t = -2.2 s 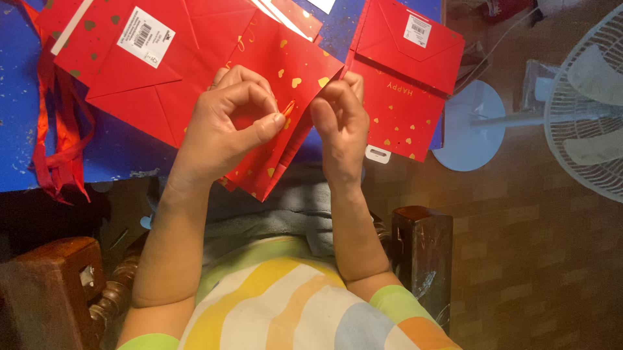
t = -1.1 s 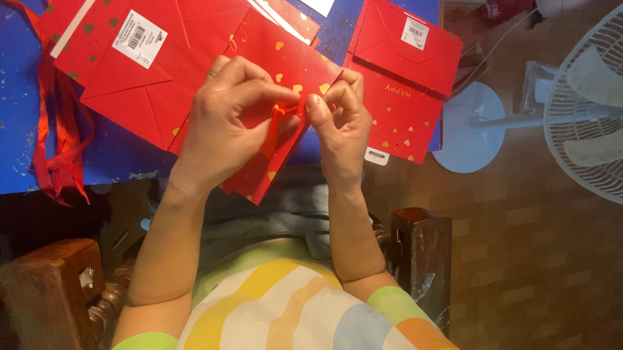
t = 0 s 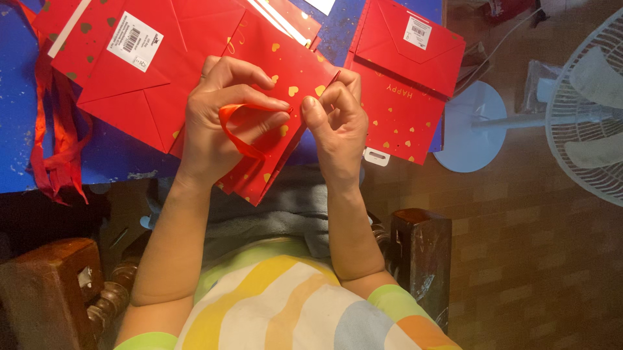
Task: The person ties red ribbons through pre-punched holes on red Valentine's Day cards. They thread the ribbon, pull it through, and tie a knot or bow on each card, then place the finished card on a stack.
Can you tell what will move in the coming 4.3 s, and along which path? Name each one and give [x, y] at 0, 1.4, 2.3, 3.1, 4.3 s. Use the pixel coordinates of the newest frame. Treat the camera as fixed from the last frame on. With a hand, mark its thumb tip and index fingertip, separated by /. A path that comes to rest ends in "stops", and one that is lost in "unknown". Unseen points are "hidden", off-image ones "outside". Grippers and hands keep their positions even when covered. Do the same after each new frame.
red Valentine's gift bag: [209, 87] [205, 82] [208, 80] [197, 83] [208, 90]
red satin ribbon: [230, 124] [209, 118] [234, 121] [242, 110] [250, 97]
left hand: [289, 120]/[283, 105] [263, 95]/[261, 88] [272, 91]/[260, 95] [263, 78]/[247, 85] [279, 157]/[269, 148]
right hand: [307, 100]/[316, 118] [282, 107]/[292, 103] [292, 109]/[302, 103] [288, 107]/[297, 103] [288, 162]/[294, 160]

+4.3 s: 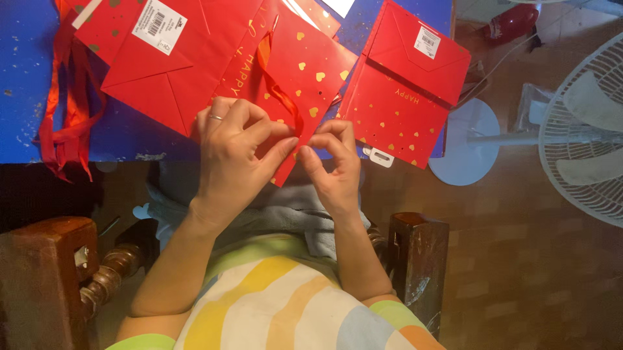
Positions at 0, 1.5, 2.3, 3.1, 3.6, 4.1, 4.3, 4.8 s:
red satin ribbon: [273, 83] [239, 97] [207, 109] [190, 103] [200, 96] [197, 91] stops
left hand: [295, 144]/[286, 134] [294, 152]/[274, 112] [299, 140]/[297, 124] [294, 143]/[286, 128] [283, 126]/[276, 118] [274, 128]/[270, 117] [276, 127]/[274, 115] [269, 120]/[264, 106]
right hand: [300, 151]/[306, 150] [303, 148]/[313, 150] [302, 148]/[309, 149] [301, 151]/[312, 150] [308, 141]/[311, 128] [289, 145]/[295, 129] [295, 145]/[296, 132] [303, 134]/[308, 130]

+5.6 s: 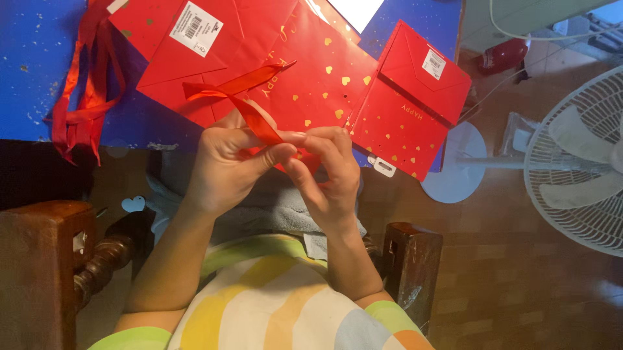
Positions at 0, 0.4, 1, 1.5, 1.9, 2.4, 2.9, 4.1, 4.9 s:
red Valentine's gift bag: [258, 78] [252, 78] [252, 78] [252, 78] [252, 78] [247, 59] [253, 51] [345, 18] [350, 3]
red satin ribbon: [219, 92] [194, 99] [46, 38] stops
left hand: [292, 154]/[297, 135] [202, 122]/[203, 108] [30, 85]/[32, 61] [142, 90]/[132, 72] [251, 124]/[214, 71] [318, 161]/[295, 96] [257, 109]/[248, 96] [258, 26]/outside outside
right hand: [288, 160]/[296, 141] [293, 123]/[297, 127] outside [165, 22]/[152, 8] [339, 106]/[348, 87] [343, 127]/[346, 112] [297, 113]/[289, 94] [274, 91]/[257, 79] [265, 65]/[252, 59]

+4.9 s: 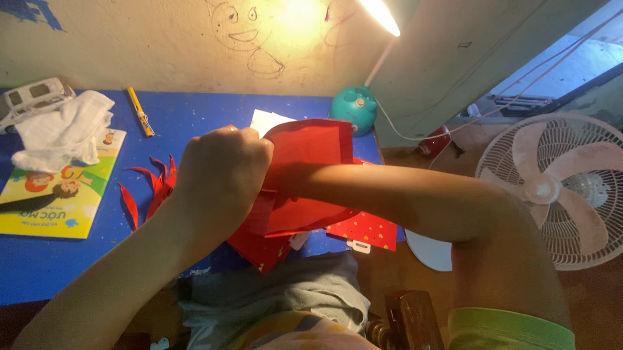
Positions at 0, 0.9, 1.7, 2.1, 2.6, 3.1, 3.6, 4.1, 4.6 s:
red Valentine's gift bag: [297, 170] [300, 173] [294, 165] [307, 193] [313, 193] [308, 250] [282, 218] [284, 218] [288, 215]
white cardboard insert: hidden hidden [439, 105] [352, 120] [316, 140] stops
left hand: [251, 159]/[255, 163] [246, 155]/[247, 162] [230, 157]/[249, 143] [245, 197]/[264, 178] [279, 213]/[287, 192] [273, 212]/[253, 187] [258, 193]/[248, 173] [262, 209]/[256, 189] [287, 209]/[286, 187]
right hand: [263, 205]/[255, 203] [283, 194]/[277, 195] [410, 107]/[413, 94] [357, 134]/[351, 134] [337, 146]/[325, 142] [324, 183]/[319, 159] [319, 184]/[311, 164] [320, 197]/[316, 182] [326, 193]/[326, 180]

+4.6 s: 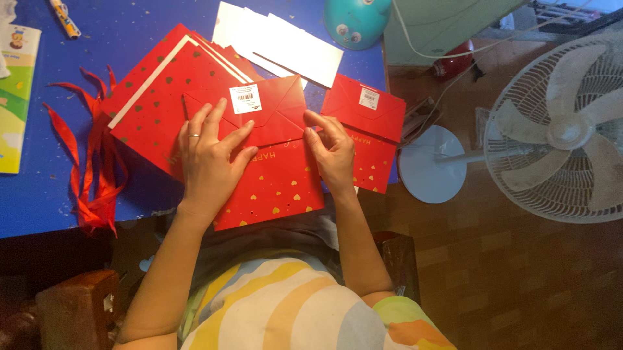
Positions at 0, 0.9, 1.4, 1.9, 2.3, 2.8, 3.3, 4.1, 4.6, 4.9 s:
red Valentine's gift bag: [261, 154] [362, 130] stops
left hand: [255, 150]/[252, 122] [365, 143]/[372, 120] [305, 124]/[301, 95] [259, 171]/[246, 166] [270, 167]/[253, 161] [269, 158]/[261, 159] [255, 160]/[251, 158] [264, 157]/[264, 150] [264, 162]/[264, 144] [269, 159]/[268, 152]
right hand: [307, 131]/[308, 113] [407, 125]/[409, 114] [324, 103]/[327, 87] [282, 146]/[276, 132] [279, 158]/[274, 145] [274, 163]/[272, 147] [275, 164]/[273, 146] stops

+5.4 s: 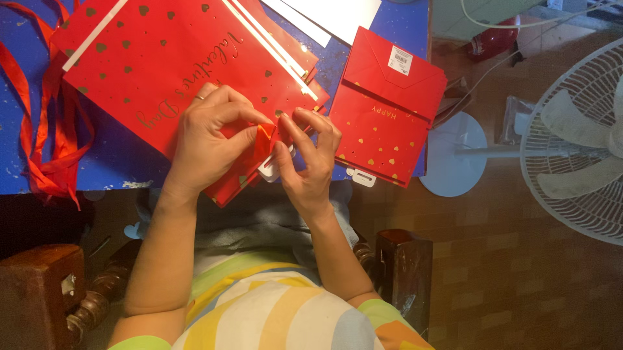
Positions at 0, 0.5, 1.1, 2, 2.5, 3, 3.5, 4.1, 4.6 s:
red Valentine's gift bag: [190, 81] [190, 81] [187, 89] [180, 86] [188, 86] [186, 86] [186, 87] [197, 93] [192, 94]
red satin ribbon: [265, 139] [290, 150] [242, 157] [235, 153] [183, 136] [194, 143] [198, 148] [178, 135] [227, 136]
left hand: [261, 130]/[265, 120] [280, 138]/[276, 125] [254, 141]/[259, 133] [248, 132]/[250, 121] [238, 108]/[234, 104] [247, 122]/[242, 115] [247, 121]/[242, 119] [153, 120]/[117, 63] [252, 169]/[239, 157]
right hand: [277, 145]/[283, 118] [279, 147]/[285, 115] [270, 159]/[286, 132] [274, 125]/[270, 120] [258, 132]/[267, 129] [260, 137]/[267, 106] [270, 139]/[273, 125] [303, 116]/[307, 95] [281, 145]/[280, 138]

